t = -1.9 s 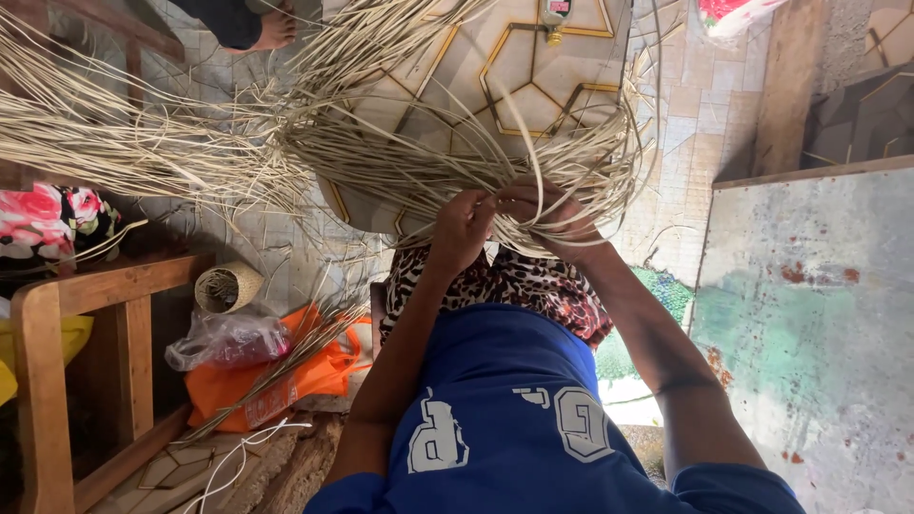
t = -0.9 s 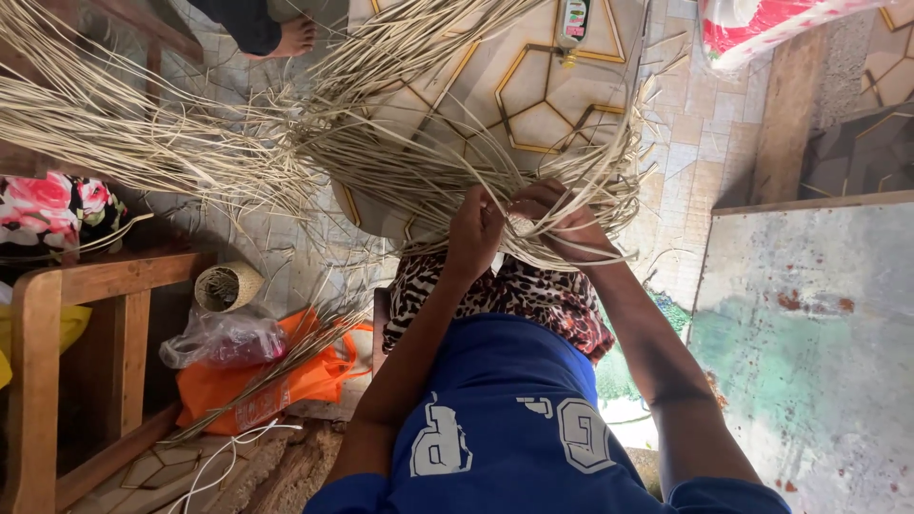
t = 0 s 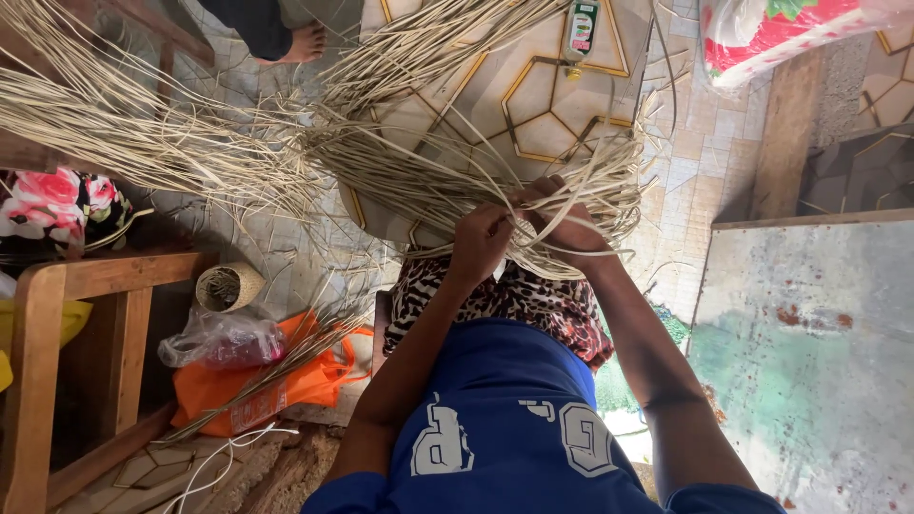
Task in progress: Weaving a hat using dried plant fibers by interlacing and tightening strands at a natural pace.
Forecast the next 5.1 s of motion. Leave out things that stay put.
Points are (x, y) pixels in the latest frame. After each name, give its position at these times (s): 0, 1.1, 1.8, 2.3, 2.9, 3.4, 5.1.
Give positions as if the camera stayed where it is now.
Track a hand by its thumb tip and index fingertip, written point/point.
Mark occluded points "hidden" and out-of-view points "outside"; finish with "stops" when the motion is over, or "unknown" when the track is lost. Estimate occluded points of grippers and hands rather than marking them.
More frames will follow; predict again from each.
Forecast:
partly woven fiber hat: (524, 233) (525, 230) (527, 230) (530, 227) (526, 223) (523, 210) (516, 227)
left hand: (508, 215)/(515, 214) (506, 211)/(515, 214) (508, 212)/(512, 206) (518, 214)/(522, 209) (520, 206)/(517, 199) (505, 190)/(509, 177) (340, 79)/(241, 69)
right hand: (517, 213)/(515, 203) (529, 214)/(518, 212) (542, 223)/(538, 221) (541, 203)/(541, 200) (505, 230)/(528, 212) (628, 252)/(613, 252) (505, 268)/(529, 266)

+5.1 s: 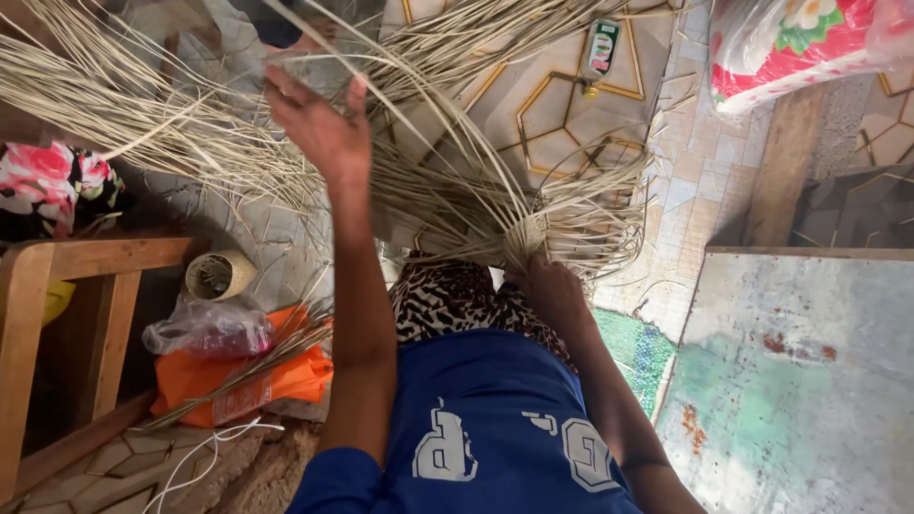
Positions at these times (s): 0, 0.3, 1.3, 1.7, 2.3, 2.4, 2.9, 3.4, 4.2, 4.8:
single dried fiber strand: hidden hidden hidden hidden hidden hidden (426, 92) (456, 51) (493, 216) (459, 188)
left hand: (364, 81)/(269, 65) (516, 145)/(516, 123) (417, 115)/(414, 105) (425, 98)/(419, 92) (425, 101)/(425, 98) (423, 102)/(423, 102) (422, 103)/(427, 101) (465, 64)/(454, 82) (471, 222)/(487, 228) (222, 264)/(242, 244)
right hand: (512, 278)/(535, 277) (513, 290)/(539, 279) (515, 282)/(537, 272) (526, 279)/(540, 263) (526, 277)/(540, 259) (526, 278)/(541, 259) (528, 278)/(541, 264) (546, 255)/(550, 247) (500, 210)/(496, 204) (526, 181)/(526, 185)

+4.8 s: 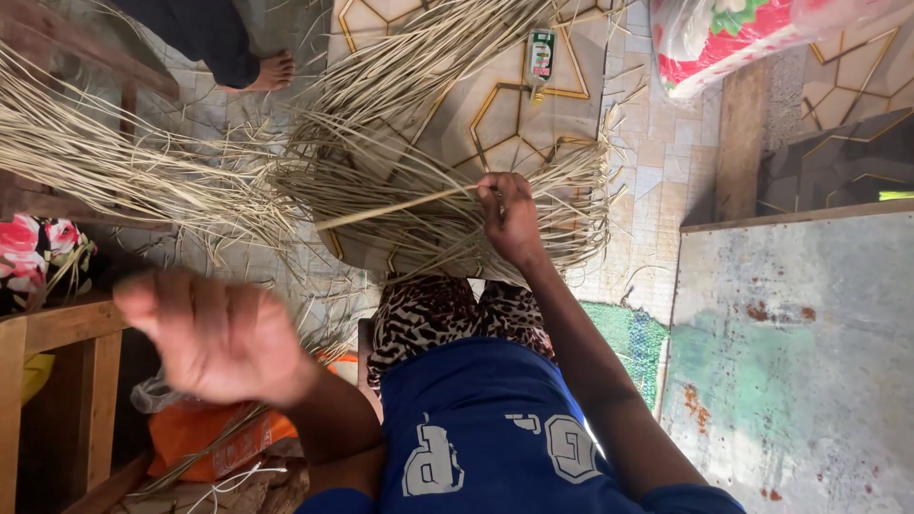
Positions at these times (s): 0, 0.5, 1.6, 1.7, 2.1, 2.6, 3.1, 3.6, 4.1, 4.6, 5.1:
single dried fiber strand: (407, 204) (428, 177) (527, 199) (530, 193) (505, 228) (476, 195) (476, 191) hidden hidden hidden hidden
left hand: (166, 311)/(177, 289) (442, 208)/(433, 194) (487, 225)/(481, 230) (475, 218)/(487, 255) (507, 215)/(525, 230) (399, 149)/(417, 155) (374, 149)/(393, 147) (339, 91)/(312, 57) (475, 218)/(463, 216) (469, 235)/(470, 236) (459, 237)/(463, 239)
right hand: (481, 188)/(482, 192) (466, 211)/(462, 210) (524, 208)/(518, 215) (529, 213)/(519, 223) (502, 275)/(495, 283) (660, 258)/(658, 264) (719, 295)/(718, 296) (754, 275)/(771, 268) (502, 213)/(493, 197) (492, 223)/(487, 220) (529, 196)/(530, 186)

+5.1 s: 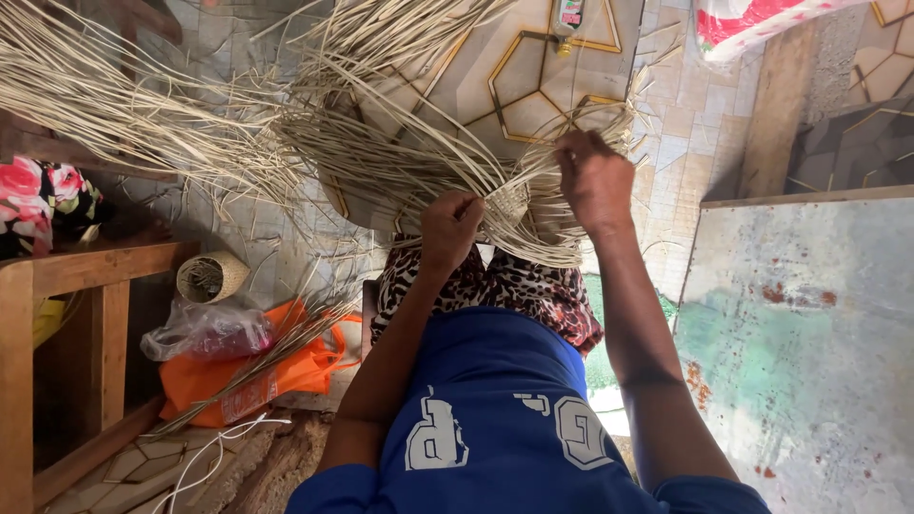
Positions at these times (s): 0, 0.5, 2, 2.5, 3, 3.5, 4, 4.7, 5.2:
left hand: (477, 198)/(481, 200) (484, 198)/(488, 198) (482, 201)/(486, 195) (493, 198)/(497, 195) (490, 195)/(500, 204) (493, 200)/(500, 212) (497, 198)/(500, 207) (511, 194)/(499, 224) (504, 197)/(503, 212)
right hand: (555, 157)/(557, 145) (516, 206)/(503, 181) (499, 190)/(497, 181) (499, 187)/(498, 182) (505, 196)/(507, 201) (494, 194)/(500, 186) (503, 181)/(504, 182) (511, 183)/(507, 181) (526, 189)/(515, 187)

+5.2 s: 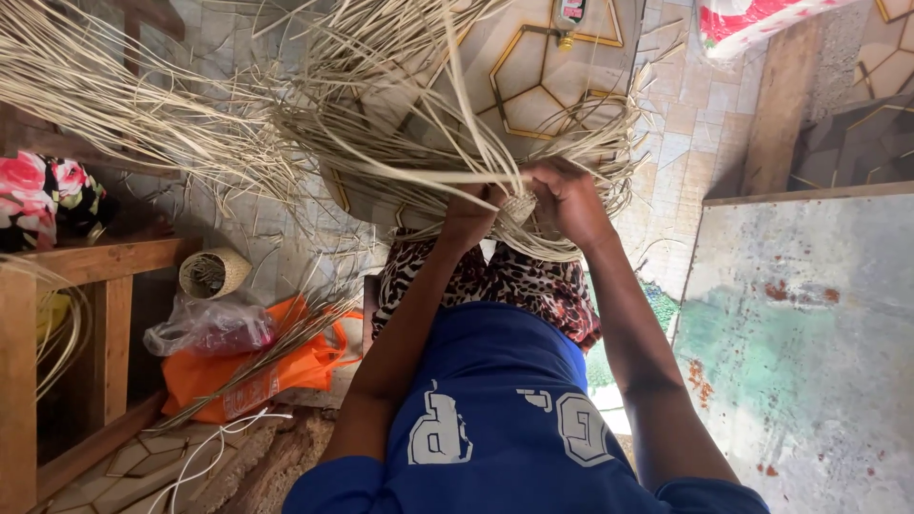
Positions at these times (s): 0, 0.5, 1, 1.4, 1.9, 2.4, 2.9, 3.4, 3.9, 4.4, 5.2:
single dried fiber strand: hidden hidden hidden hidden hidden hidden (441, 33) outside (523, 110) (437, 164) (601, 93)
left hand: (505, 192)/(505, 207) (511, 179)/(505, 203) (502, 172)/(494, 200) (519, 187)/(517, 177) (443, 95)/(440, 94) (387, 2)/outside (446, 50)/(441, 43) outside (516, 124)/(520, 117) (381, 178)/(377, 159) (332, 177)/(330, 165)
right hand: (527, 183)/(517, 181) (479, 245)/(521, 171) (738, 206)/(742, 215) (630, 217)/(677, 192) (509, 243)/(524, 241) (497, 250)/(518, 242) (503, 258)/(518, 238) (521, 242)/(532, 215) (536, 146)/(540, 117) (477, 163)/(472, 158) (585, 120)/(572, 148)

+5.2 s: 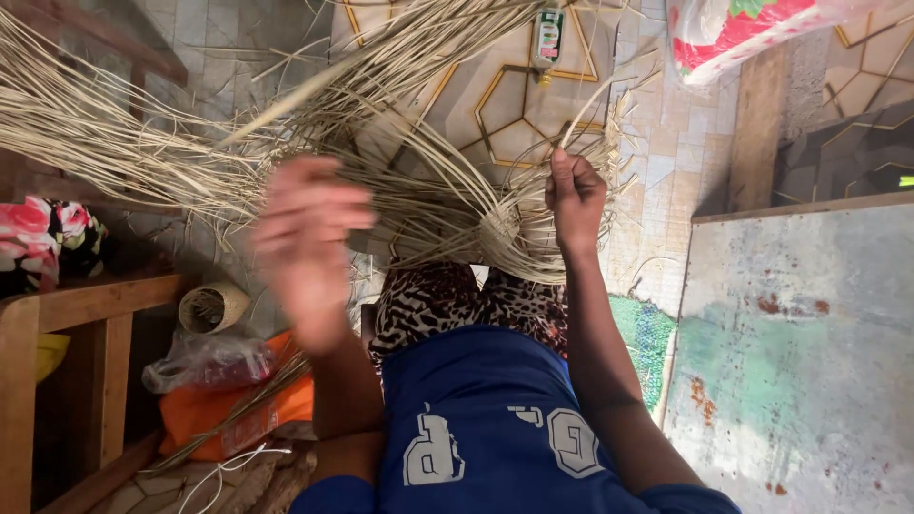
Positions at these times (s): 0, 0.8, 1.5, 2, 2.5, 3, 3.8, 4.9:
single dried fiber strand: (571, 128) (519, 200) (494, 181) (480, 179) (463, 172) (467, 182) hidden hidden
left hand: (318, 219)/(316, 209) (518, 191)/(525, 197) (394, 132)/(408, 127) (343, 126)/(351, 113) (323, 125)/(333, 117) (307, 128)/(310, 115) (264, 77)/(270, 67) (480, 211)/(478, 216)
right hand: (558, 153)/(549, 179) (520, 222)/(518, 244) (658, 242)/(644, 256) (684, 257)/(676, 262) (710, 272)/(699, 278) (700, 263)/(701, 271) (671, 288)/(669, 279) (496, 209)/(497, 206)

